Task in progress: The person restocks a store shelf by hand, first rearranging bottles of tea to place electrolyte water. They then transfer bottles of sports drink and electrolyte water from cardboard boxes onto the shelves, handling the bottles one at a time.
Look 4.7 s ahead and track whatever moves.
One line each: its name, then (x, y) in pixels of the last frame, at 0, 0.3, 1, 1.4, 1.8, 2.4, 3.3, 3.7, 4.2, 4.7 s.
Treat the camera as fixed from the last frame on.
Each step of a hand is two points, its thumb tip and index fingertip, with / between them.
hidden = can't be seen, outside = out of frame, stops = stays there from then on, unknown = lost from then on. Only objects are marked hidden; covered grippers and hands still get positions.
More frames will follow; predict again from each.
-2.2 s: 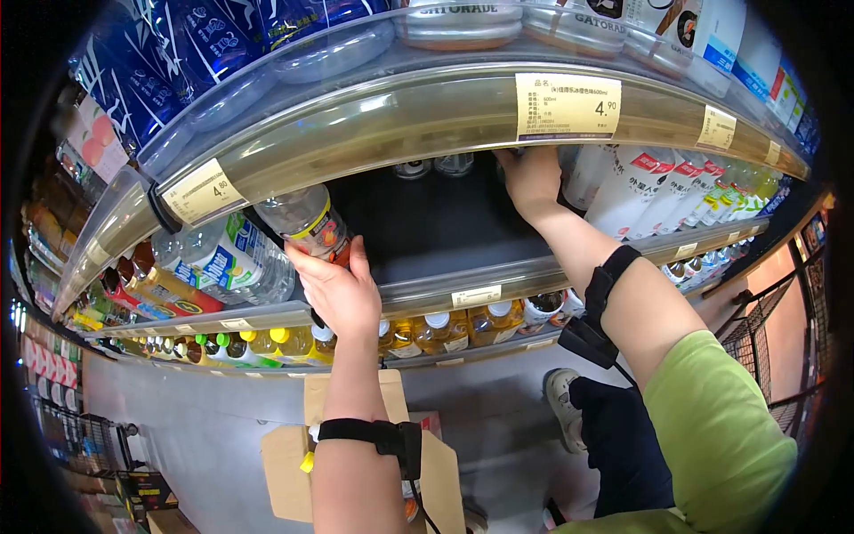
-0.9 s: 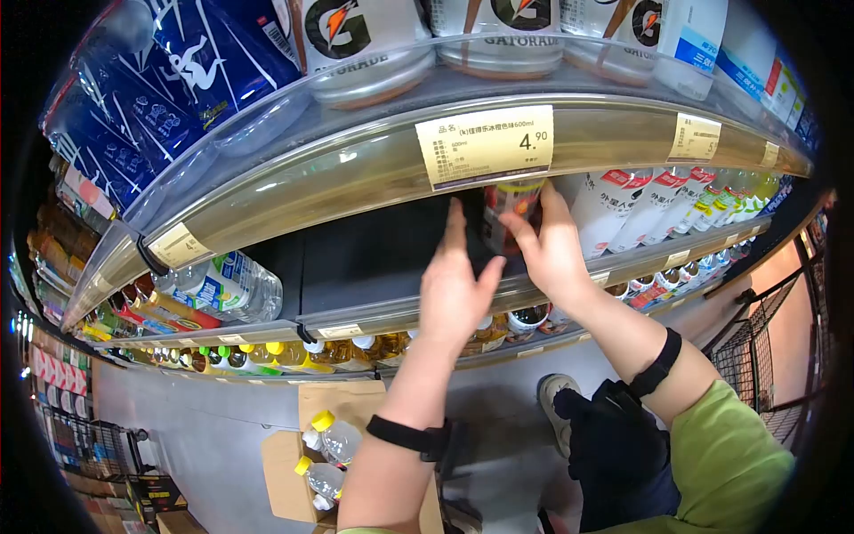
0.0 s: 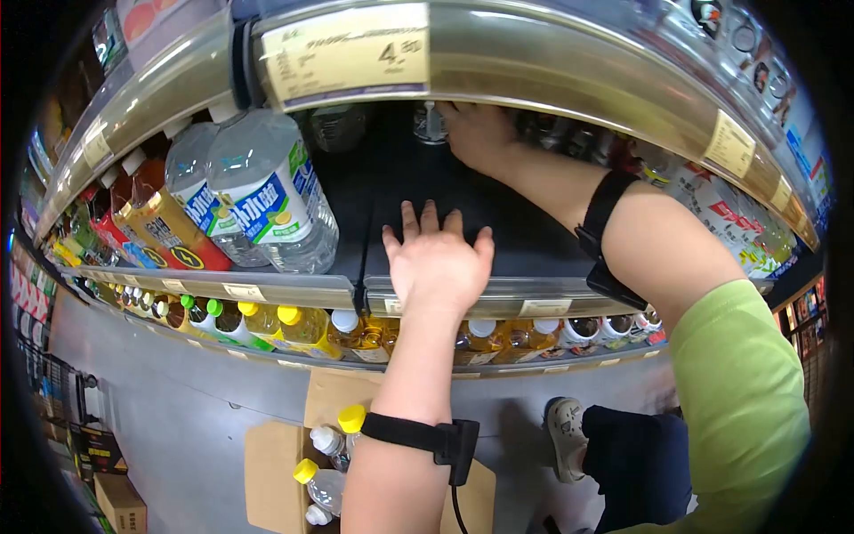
clear Gatorade bottle with grey label: (430, 123) (430, 123) (430, 123) (430, 123) (470, 174) (570, 174) hidden hidden hidden hidden
clear Gatorade bottle with red fruit label: hidden hidden hidden hidden hidden hidden hidden hidden (417, 140) (587, 190)
right hand: (449, 133)/(445, 114) (480, 149)/(480, 121) (474, 123)/(476, 103) (414, 71)/(428, 55) (465, 165)/(488, 134) (575, 211)/(594, 167) (444, 106)/(439, 86) (454, 105)/(436, 87) (431, 122)/(424, 111) (549, 264)/(538, 232)

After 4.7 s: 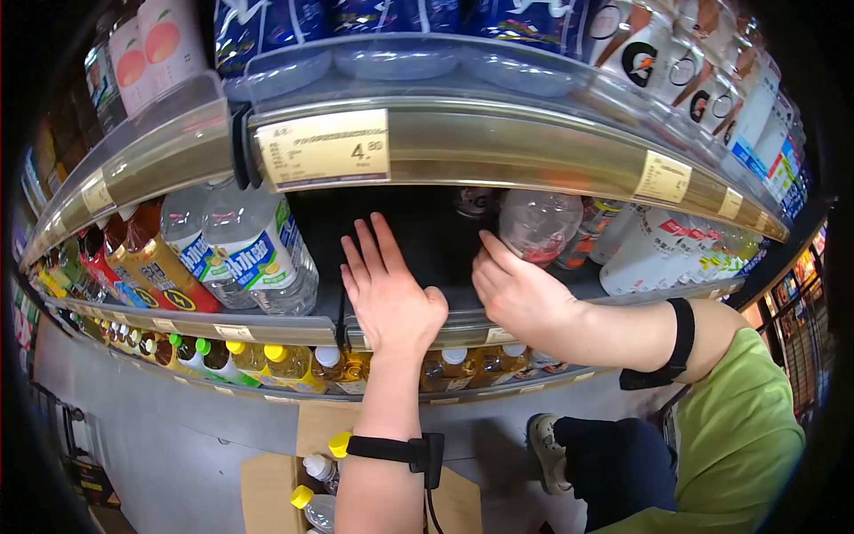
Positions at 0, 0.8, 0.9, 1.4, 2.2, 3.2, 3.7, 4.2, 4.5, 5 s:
clear Gatorade bottle with red fruit label: (538, 227) (554, 232) (537, 230) (491, 199) hidden (509, 223) stops
right hand: (508, 296)/(495, 268) (548, 272)/(539, 257) (524, 275)/(519, 260) (487, 234)/(482, 217) (447, 159)/(441, 141) (547, 273)/(523, 237) (582, 259)/(583, 251) (568, 247)/(566, 232) (600, 291)/(594, 277) (490, 512)/(493, 495)

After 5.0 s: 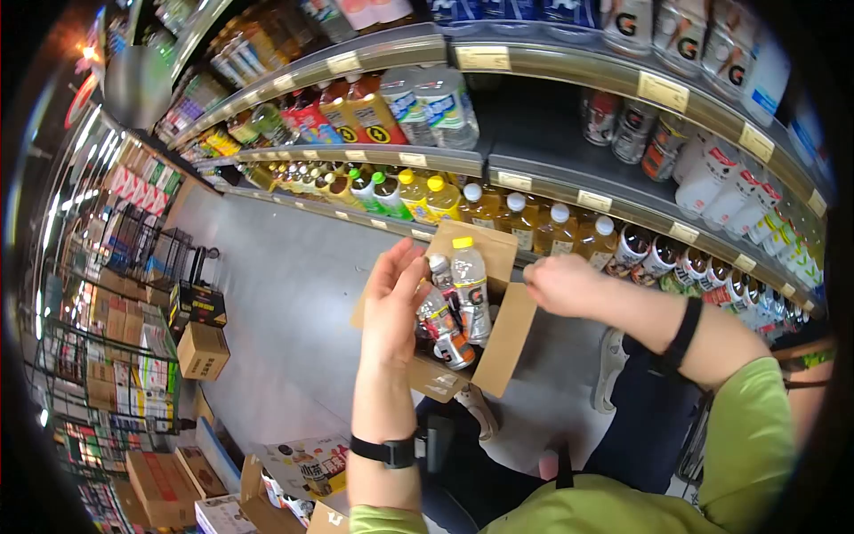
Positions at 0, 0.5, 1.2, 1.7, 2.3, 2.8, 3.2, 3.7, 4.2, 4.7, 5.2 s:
clear Gatorade bottle with yellow cap: (470, 287) (470, 285) (629, 157) (601, 131) stops
clear Gatorade bottle with yellow cap: (442, 324) (442, 324) (442, 324) (442, 324) (442, 324) (442, 324) (442, 324) (442, 324) (447, 298) (664, 179) (654, 145)
left hand: (417, 259)/(408, 242) (413, 285)/(416, 281) (567, 227)/(563, 208) (585, 173)/(573, 141) (600, 169)/(581, 137) (592, 175)/(579, 143) (544, 180)/(539, 149) (384, 268)/(375, 252) (384, 287)/(377, 277) (549, 216)/(544, 194) (616, 164)/(582, 114)
right hand: (532, 292)/(540, 285) (458, 299)/(473, 287) (617, 176)/(635, 133) (592, 142)/(613, 115) (600, 162)/(610, 138) (608, 166)/(610, 139) (620, 174)/(621, 159) (456, 309)/(466, 287) (446, 319)/(461, 278) (650, 208)/(675, 160) (643, 147)/(665, 123)

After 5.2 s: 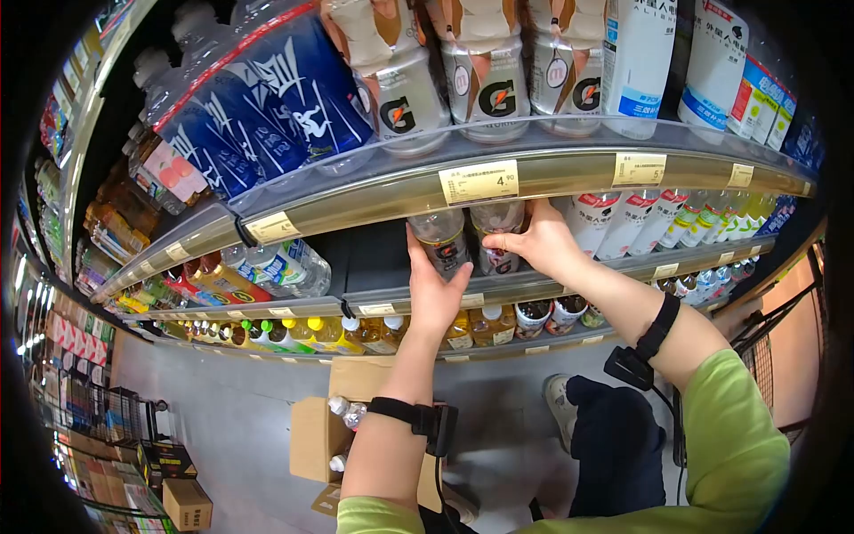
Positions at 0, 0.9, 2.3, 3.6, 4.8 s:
clear Gatorade bottle with yellow cap: (527, 214) (527, 214) (527, 214) (527, 214) (538, 232)
left hand: (467, 266)/(412, 225) (448, 279)/(418, 234) (467, 269)/(422, 238) (457, 270)/(435, 242) (452, 271)/(432, 243)
right hand: (488, 240)/(513, 191) (524, 267)/(514, 233) (515, 271)/(513, 231) (512, 258)/(522, 225) (533, 185)/(539, 165)

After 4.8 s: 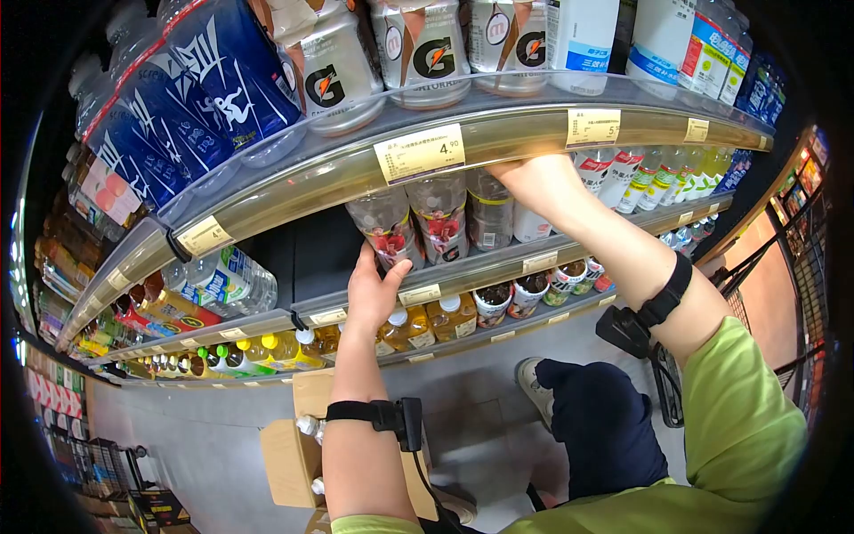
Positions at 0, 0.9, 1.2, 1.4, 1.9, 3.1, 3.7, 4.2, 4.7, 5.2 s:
clear Gatorade bottle with yellow cap: (490, 208) (491, 208) (493, 208) (492, 208) (492, 208) (490, 203) (490, 203) (479, 236) stops
right hand: (479, 156)/(484, 137) (486, 164)/(495, 142) (482, 174)/(488, 144) (485, 180)/(488, 147) (492, 184)/(500, 164) (494, 153)/(499, 131) (501, 143)/(504, 128) (491, 180)/(504, 143) (404, 185)/(432, 155) (425, 188)/(441, 158)

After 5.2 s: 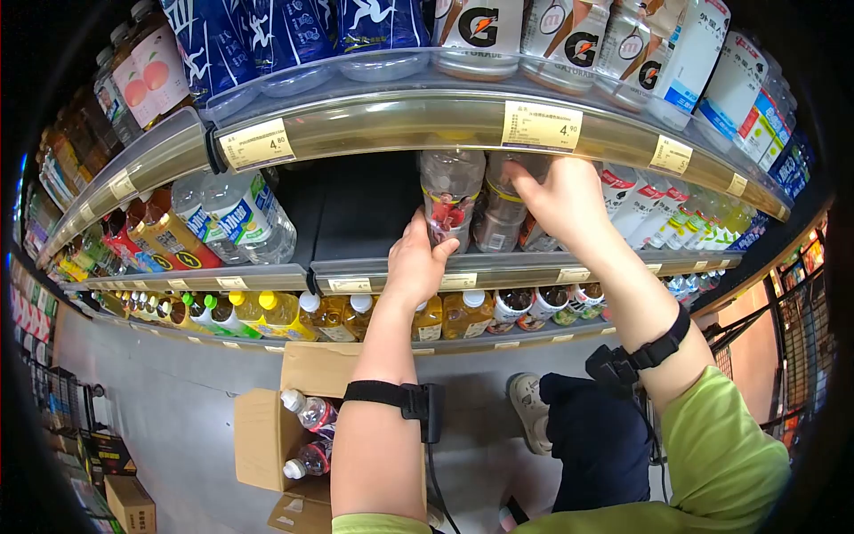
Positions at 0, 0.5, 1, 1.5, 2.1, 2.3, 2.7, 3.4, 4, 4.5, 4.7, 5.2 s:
purple drink bottle with white cap: (314, 413) (314, 413) (314, 413) (314, 413) (314, 413) (314, 413) (314, 413) (314, 413) (314, 413) (314, 413) (314, 413) (328, 426)
right hand: (511, 168)/(529, 144) (510, 185)/(522, 160) (522, 179)/(523, 152) (515, 179)/(526, 166) (516, 181)/(527, 150) (520, 186)/(531, 153) (526, 183)/(534, 149) (520, 184)/(537, 165) (602, 226)/(608, 167) (512, 318)/(503, 312) (404, 413)/(397, 401) (330, 444)/(347, 405)

